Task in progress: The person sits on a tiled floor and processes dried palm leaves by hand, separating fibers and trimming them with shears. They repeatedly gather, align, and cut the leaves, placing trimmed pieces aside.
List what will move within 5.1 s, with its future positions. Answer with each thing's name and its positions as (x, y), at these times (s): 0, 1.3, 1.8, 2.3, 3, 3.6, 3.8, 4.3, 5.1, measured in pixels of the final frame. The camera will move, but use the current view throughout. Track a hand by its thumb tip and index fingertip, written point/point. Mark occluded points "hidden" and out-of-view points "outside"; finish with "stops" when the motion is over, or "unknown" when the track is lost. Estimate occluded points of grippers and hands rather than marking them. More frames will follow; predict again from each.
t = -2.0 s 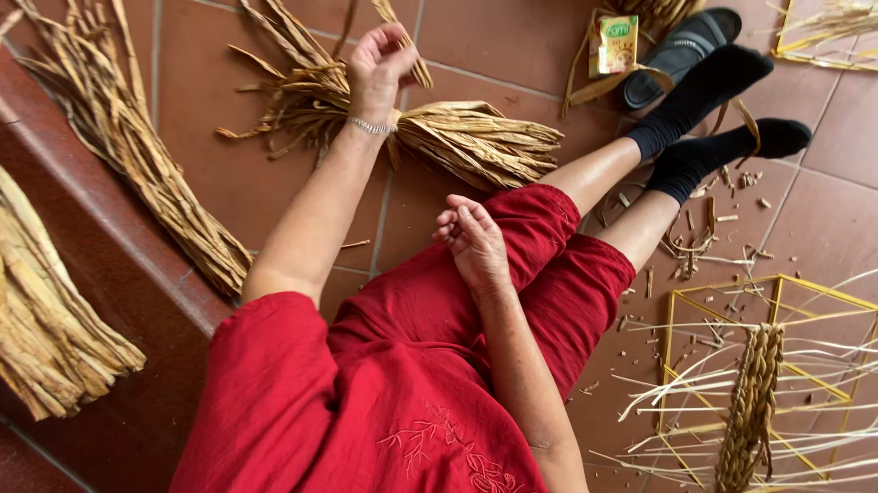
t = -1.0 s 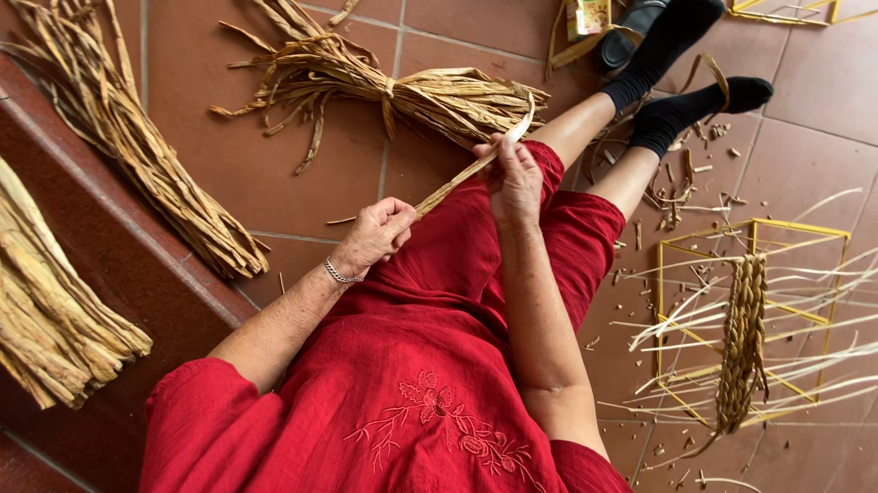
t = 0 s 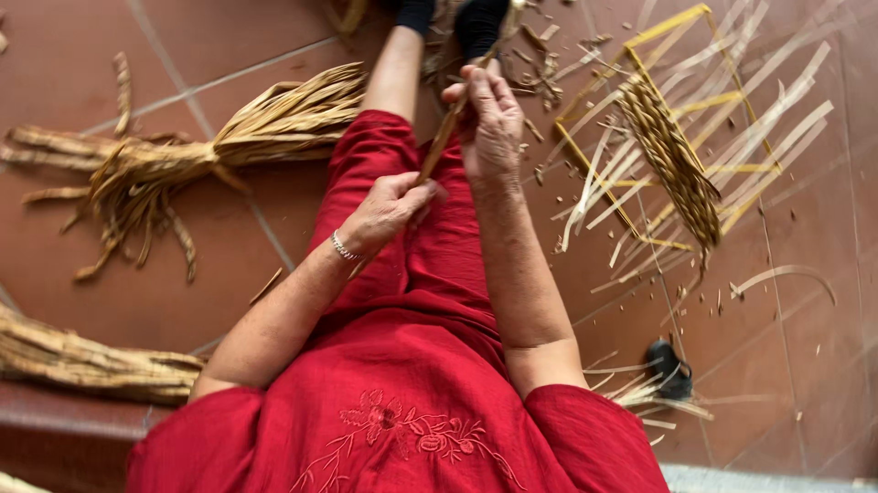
single long pale dried leaf strip: (443, 134) (524, 252) (471, 241) outside outside outside outside hidden hidden
bundle of tan dried leaves: (213, 155) (213, 155) (213, 155) (213, 155) (213, 155) (213, 155) (213, 155) (213, 155) (197, 14)
thin dried leaf binding strip: (217, 160) (217, 160) (217, 160) (217, 160) (217, 160) (217, 160) (217, 160) (217, 160) (197, 1)
left hand: (432, 185)/(441, 197) (373, 294)/(375, 298) (346, 308)/(359, 294) (25, 297)/(26, 285) (137, 419)/(126, 422) (145, 363)/(115, 358) (180, 363)/(168, 359) (202, 202)/(212, 209) outside
right hand: (480, 73)/(470, 71) (567, 156)/(565, 157) (561, 124)/(555, 125) (461, 85)/(453, 84) (448, 91)/(445, 92) (455, 100)/(452, 99) (459, 102)/(456, 102) (466, 117)/(462, 115) (404, 83)/(402, 61)

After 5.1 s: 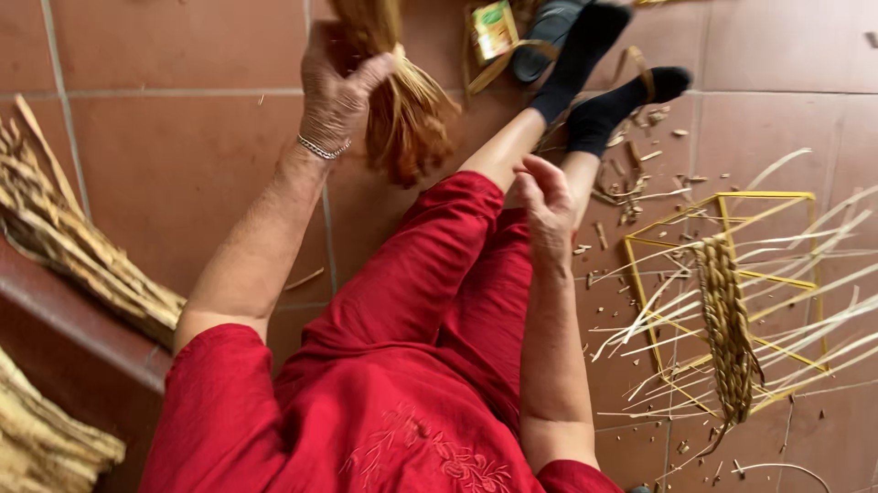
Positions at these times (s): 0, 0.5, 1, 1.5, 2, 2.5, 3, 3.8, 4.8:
bundle of tan dried leaves: (390, 68) (810, 125) (669, 181) (544, 189) (547, 208) (552, 221) (538, 216) (537, 229) (507, 175)
thin dried leaf binding strip: (395, 59) (776, 104) (650, 179) (516, 204) (526, 225) (540, 226) (534, 203) (537, 240) (535, 197)
left hand: (398, 49)/(373, 20) (771, 139)/(842, 48) (623, 151)/(602, 145) (493, 187)/(490, 180) (529, 212)/(494, 212) (502, 239)/(507, 236) (489, 167)/(548, 158) (532, 270)/(543, 262) (498, 220)/(520, 183)
right hand: (524, 175)/(530, 154) (683, 127)/(747, 65) (616, 177)/(625, 154) (499, 205)/(507, 183) (502, 229)/(514, 203) (543, 226)/(543, 203) (545, 226)/(534, 221) (508, 228)/(519, 200) (571, 186)/(539, 181)

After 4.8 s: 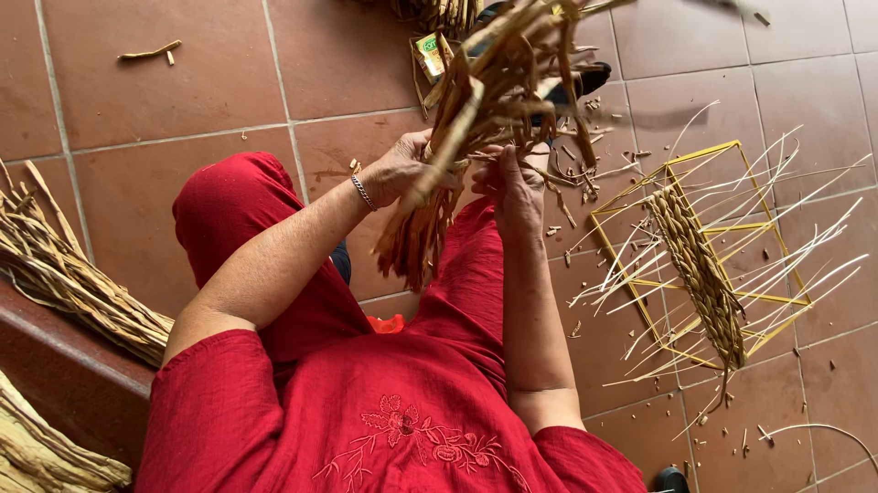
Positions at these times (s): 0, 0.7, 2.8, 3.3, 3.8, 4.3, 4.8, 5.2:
bundle of tan dried leaves: (453, 144) (426, 136) hidden (480, 264) (463, 265) (454, 237) (456, 234) (464, 229)
thin dried leaf binding strip: (480, 157) (444, 146) (453, 195) hidden hidden hidden hidden hidden
left hand: (452, 183)/(466, 150) (445, 167)/(415, 105) unknown
right hand: (513, 150)/(488, 155) (501, 174)/(511, 162) (523, 229)/(517, 219) (602, 327)/(570, 272) (608, 356)/(609, 358) (518, 279)/(525, 269) (411, 271)/(417, 257) (407, 241)/(411, 227)

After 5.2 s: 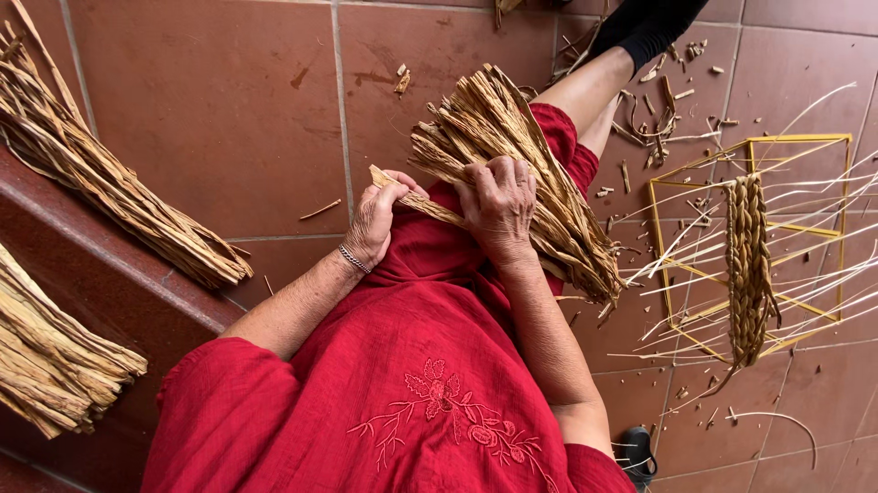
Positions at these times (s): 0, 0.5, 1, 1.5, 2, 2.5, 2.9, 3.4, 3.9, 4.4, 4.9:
handful of dried leaf strips: (432, 208) (430, 215) (433, 214) (439, 215) (447, 214) (456, 208) (454, 203) (461, 207) (460, 194) stops
left hand: (404, 187)/(415, 185) (410, 188)/(418, 185) (424, 174)/(439, 176) (420, 167)/(439, 164) (417, 163)/(444, 166) (444, 160)/(450, 150) (434, 153)/(449, 152) (446, 159)/(454, 155) (455, 151)/(462, 141) (454, 155)/(477, 142) (455, 156)/(485, 159)
right hand: (459, 184)/(468, 170) (457, 177)/(466, 174) (453, 194)/(460, 189) (487, 164)/(491, 169) (497, 157)/(507, 142) (497, 164)/(497, 162) (485, 175)/(493, 166) (511, 132)/(519, 128) (496, 168)/(511, 148) (477, 195)/(493, 170) (477, 211)/(498, 174)

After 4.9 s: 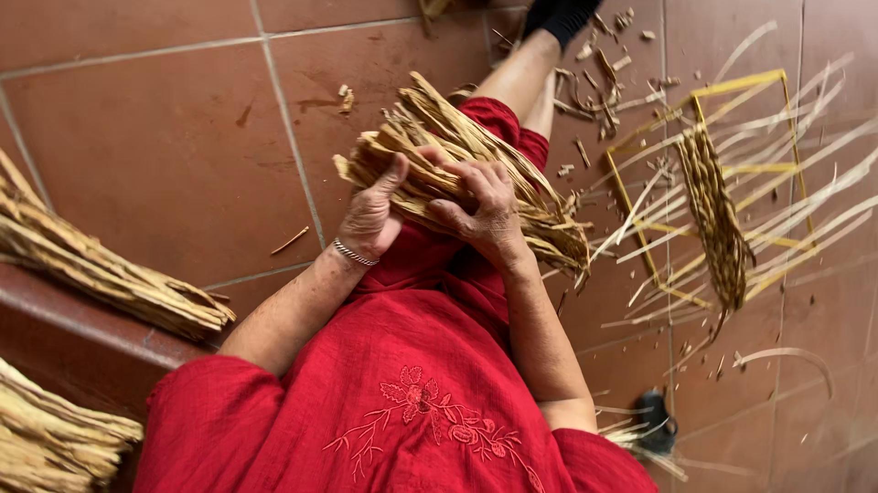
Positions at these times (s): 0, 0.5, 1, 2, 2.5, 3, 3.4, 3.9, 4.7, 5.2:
bundle of tan dried leaves: (487, 175) (481, 188) (475, 196) (776, 130) (621, 177) (480, 219) (461, 230) (493, 212) stops
handful of dried leaf strips: (412, 192) (467, 307) (447, 300) (235, 180) (161, 135) (87, 90) (381, 194) (285, 175) (446, 234) (442, 201)
large black shears: hidden hidden hidden hidden hidden hidden hidden outside outside (647, 358)
left hand: (398, 155)/(428, 152) (459, 333)/(475, 318) (449, 327)/(461, 313) (4, 205)/(34, 182) unknown
right hand: (435, 205)/(446, 165) (449, 248)/(497, 157) (438, 267)/(479, 162) (758, 125)/(749, 113) unknown

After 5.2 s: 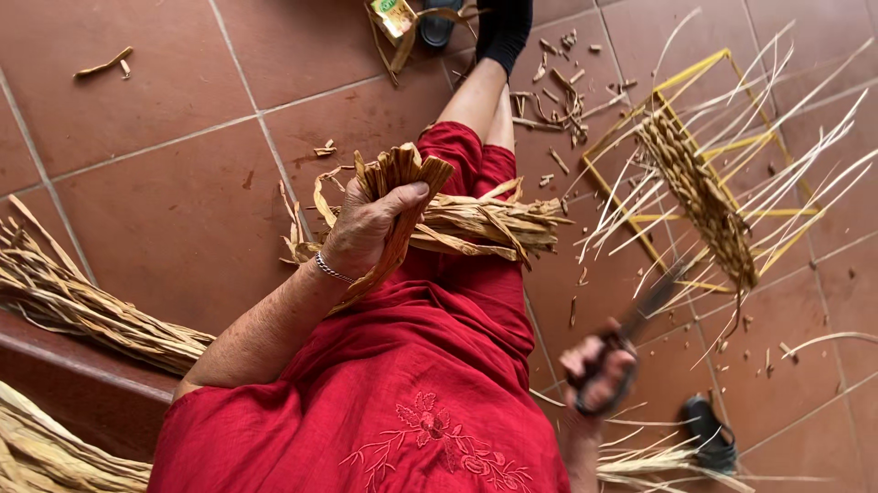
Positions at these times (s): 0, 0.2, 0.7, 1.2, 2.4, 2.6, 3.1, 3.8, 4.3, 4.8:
handful of dried leaf strips: (395, 212) (371, 197) (356, 202) (359, 198) (394, 214) (393, 214) (363, 196) (359, 200) (397, 191) (404, 201)
large black shears: (624, 336) (475, 250) (356, 234) (384, 229) (453, 160) (462, 162) (394, 217) (385, 231) (407, 175) (450, 163)
left hand: (418, 187)/(421, 174) (396, 172)/(391, 152) (375, 173)/(374, 153) (375, 169)/(384, 154) (405, 218)/(421, 160) (412, 214)/(413, 178) (386, 179)/(389, 165) (384, 185)/(387, 180) (422, 192)/(396, 155) (414, 232)/(421, 161)
right hand: (626, 362)/(609, 327) (491, 280)/(495, 227) (406, 268)/(423, 198) (416, 256)/(435, 209) (436, 208)/(462, 166) (447, 203)/(471, 159) (432, 235)/(439, 182) (413, 253)/(432, 206) (407, 230)/(438, 172) (438, 211)/(461, 168)

